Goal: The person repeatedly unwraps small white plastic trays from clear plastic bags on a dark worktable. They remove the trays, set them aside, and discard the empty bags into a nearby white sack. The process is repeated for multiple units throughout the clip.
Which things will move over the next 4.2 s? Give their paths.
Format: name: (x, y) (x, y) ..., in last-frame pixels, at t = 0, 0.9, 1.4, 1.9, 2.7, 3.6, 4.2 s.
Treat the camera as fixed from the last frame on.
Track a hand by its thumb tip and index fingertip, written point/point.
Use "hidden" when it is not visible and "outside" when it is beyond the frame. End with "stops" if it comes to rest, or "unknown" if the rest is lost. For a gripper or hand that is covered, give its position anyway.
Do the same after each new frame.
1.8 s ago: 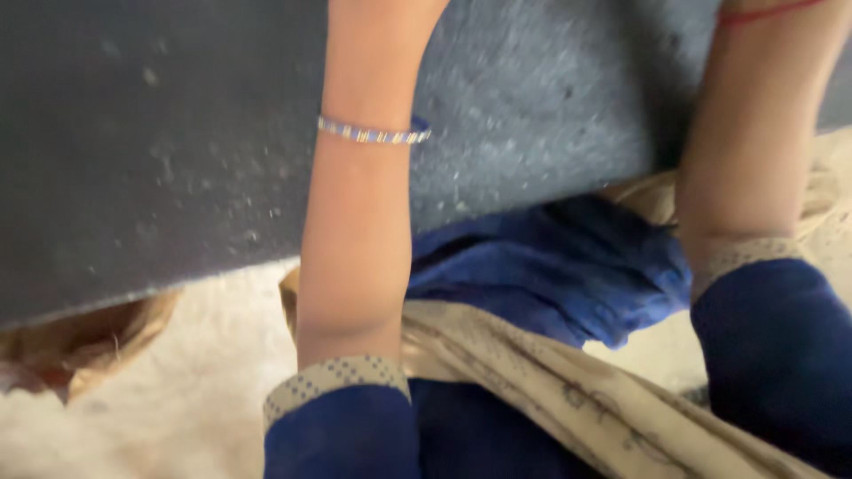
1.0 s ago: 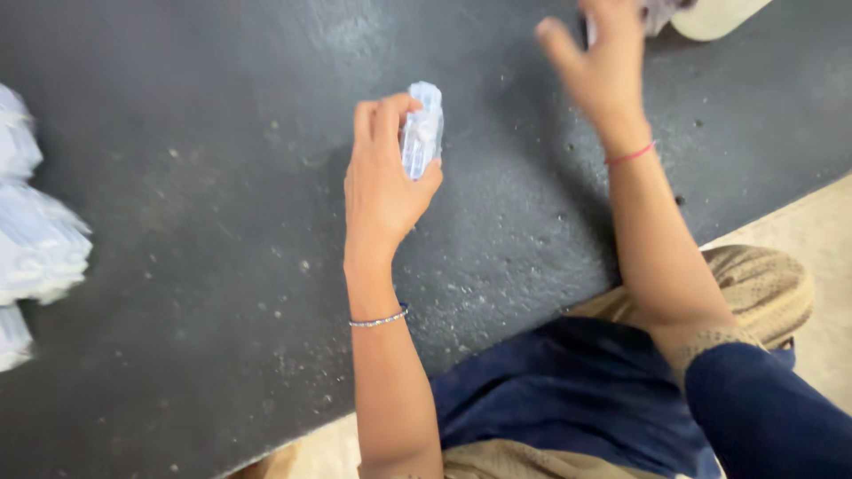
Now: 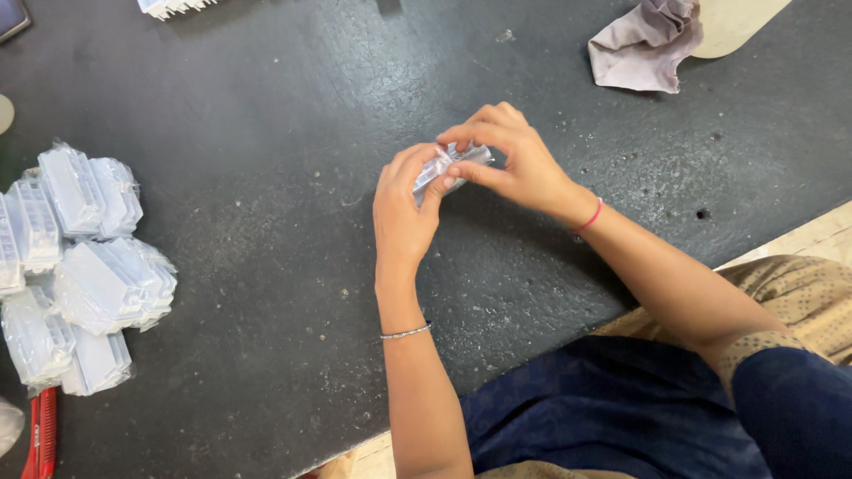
left hand: (452, 172)/(436, 148) (442, 173)/(440, 156) (461, 170)/(454, 156) (437, 149)/(432, 153) (440, 160)/(430, 151) (436, 159)/(432, 157) (433, 149)/(426, 149)
right hand: (455, 172)/(451, 147) (460, 166)/(458, 153) (469, 158)/(472, 147) (469, 190)/(469, 182) (468, 166)/(464, 156) (474, 146)/(475, 142) (465, 155)/(465, 143)

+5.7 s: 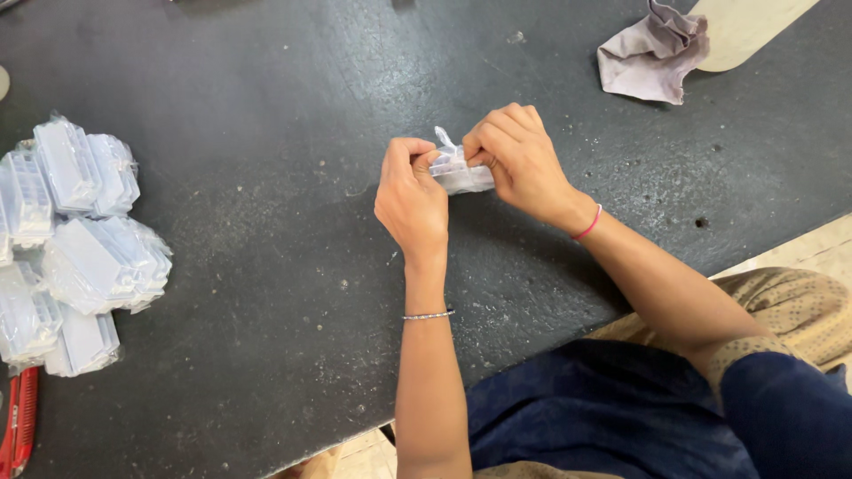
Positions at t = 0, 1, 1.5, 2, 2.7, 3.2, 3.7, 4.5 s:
clear plastic bag of white trays: (459, 170) (424, 143) (432, 140) (432, 149) (423, 156) (421, 176) (428, 161) (430, 155)
left hand: (426, 147)/(423, 150) (414, 137)/(412, 143) (422, 147)/(413, 120) (427, 155)/(425, 134) (412, 147)/(372, 124) (414, 152)/(377, 126) (437, 151)/(412, 146) (429, 149)/(423, 141)
right hand: (479, 155)/(477, 155) (442, 137)/(439, 122) (449, 144)/(451, 128) (444, 142)/(444, 142) (435, 158)/(441, 142) (434, 167)/(430, 154) (438, 157)/(443, 147) (448, 149)/(447, 135)

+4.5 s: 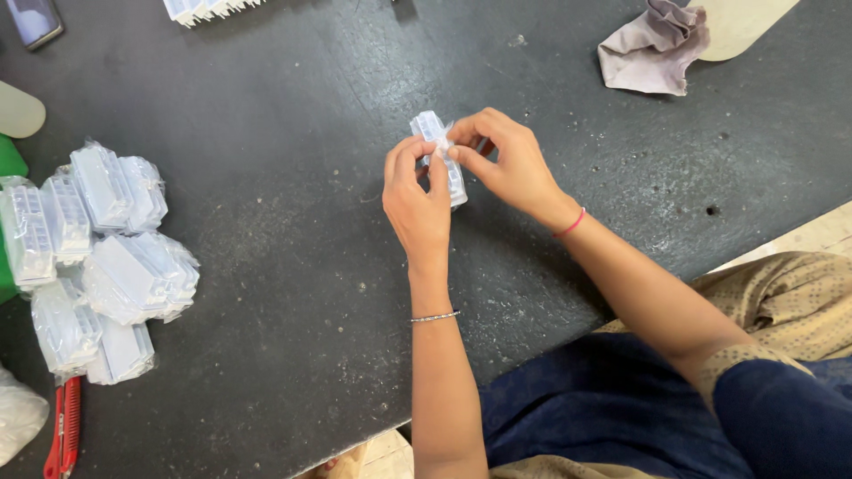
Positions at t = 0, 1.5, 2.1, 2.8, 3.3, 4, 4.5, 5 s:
clear plastic bag of white trays: (439, 158) (442, 148) (443, 146) (444, 146) (446, 143) (443, 155) (458, 166) (453, 166)
left hand: (438, 153)/(432, 145) (443, 139)/(435, 138) (443, 137)/(435, 133) (445, 136)/(436, 134) (447, 136)/(440, 134) (440, 143)/(434, 143) (451, 144)/(447, 127) (436, 160)/(447, 142)
right hand: (457, 152)/(455, 138) (457, 148)/(457, 131) (461, 149)/(451, 134) (462, 142)/(455, 129) (460, 134)/(463, 120) (456, 143)/(459, 134) (474, 136)/(467, 126) (459, 191)/(456, 139)

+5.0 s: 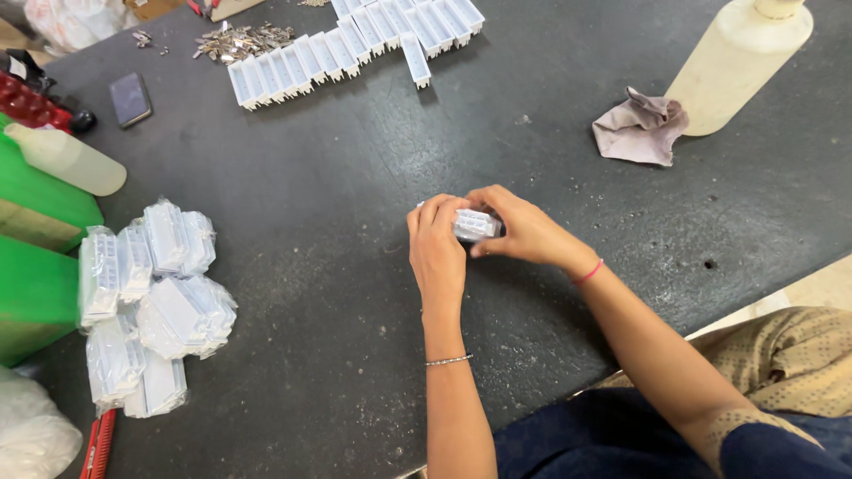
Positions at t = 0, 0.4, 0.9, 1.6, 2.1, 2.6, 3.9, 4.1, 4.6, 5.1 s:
clear plastic bag of white trays: (469, 224) (486, 216) (492, 219) (494, 217) (487, 221) (481, 222) (488, 217) (487, 218) (480, 215) (476, 210)
left hand: (453, 219)/(464, 203) (457, 211)/(458, 203) (464, 227)/(460, 217) (470, 230)/(467, 220) (460, 229)/(456, 227) (454, 229)/(446, 232) (461, 234)/(458, 219) (461, 230)/(458, 222) (451, 219)/(446, 221) (440, 210)/(438, 207)
right hand: (474, 246)/(471, 201) (487, 206)/(493, 179) (484, 215)/(488, 191) (489, 204)/(485, 183) (479, 212)/(476, 188) (474, 218)/(472, 195) (492, 221)/(483, 197) (490, 219)/(482, 196) (487, 221)/(480, 196) (486, 211)/(481, 187)

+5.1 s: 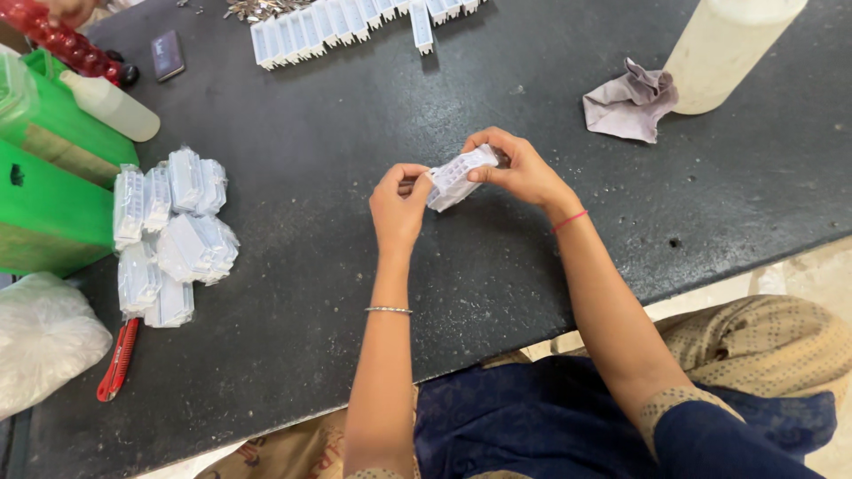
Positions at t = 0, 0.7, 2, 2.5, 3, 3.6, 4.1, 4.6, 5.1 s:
clear plastic bag of white trays: (459, 177) (460, 176) (447, 191) (445, 189) (435, 193) (438, 193) (452, 185) (439, 179) (440, 177)
left hand: (425, 175)/(424, 172) (415, 160)/(424, 160) (444, 184)/(431, 169) (433, 181)/(427, 170) (410, 179)/(404, 169) (423, 171)/(419, 174) (432, 175)/(432, 168) (396, 175)/(397, 179) (437, 176)/(436, 170)
right hand: (468, 179)/(466, 155) (475, 175)/(478, 150) (454, 177)/(453, 171) (471, 156)/(476, 164) (471, 160)/(464, 175) (453, 184)/(453, 176) (458, 174)/(463, 164) (478, 151)/(486, 148) (456, 179)/(455, 165)

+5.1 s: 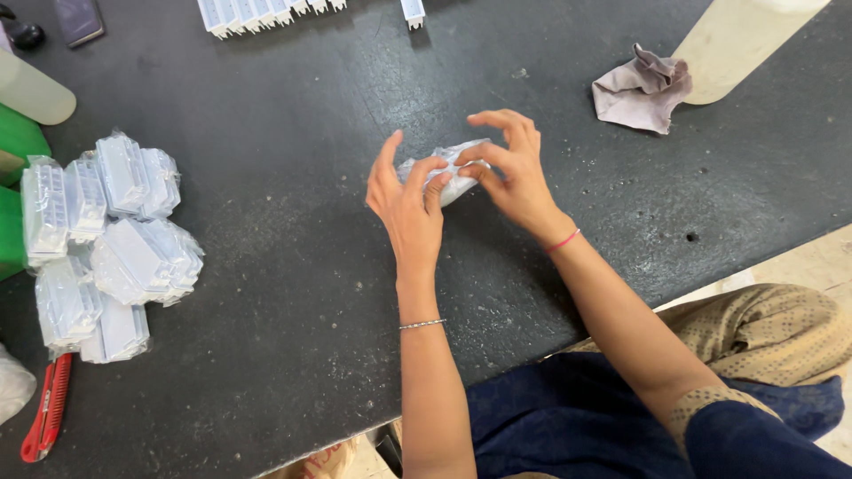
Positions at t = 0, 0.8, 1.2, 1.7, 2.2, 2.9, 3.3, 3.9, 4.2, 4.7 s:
clear plastic bag of white trays: (446, 172) (444, 173) (448, 171) (452, 161) (442, 168) (442, 148) (434, 153) (447, 169) (388, 169) (384, 166)
white plastic tray: hidden hidden hidden hidden hidden (448, 145) (433, 155) (456, 173) (454, 145) (509, 95)
left hand: (445, 170)/(441, 163) (411, 167)/(408, 165) (432, 166)/(423, 165) (419, 177)/(428, 148) (411, 158)/(408, 141) (413, 155)/(390, 138) (404, 152)/(409, 148) (418, 161)/(421, 159) (353, 174)/(359, 165) (334, 185)/(352, 167)
right hand: (462, 174)/(463, 158) (494, 142)/(493, 138) (498, 140)/(493, 137) (490, 132)/(472, 121) (462, 153)/(445, 154) (466, 133)/(453, 103) (474, 111)/(463, 102) (459, 154)/(455, 137) (479, 133)/(478, 103) (512, 113)/(532, 102)

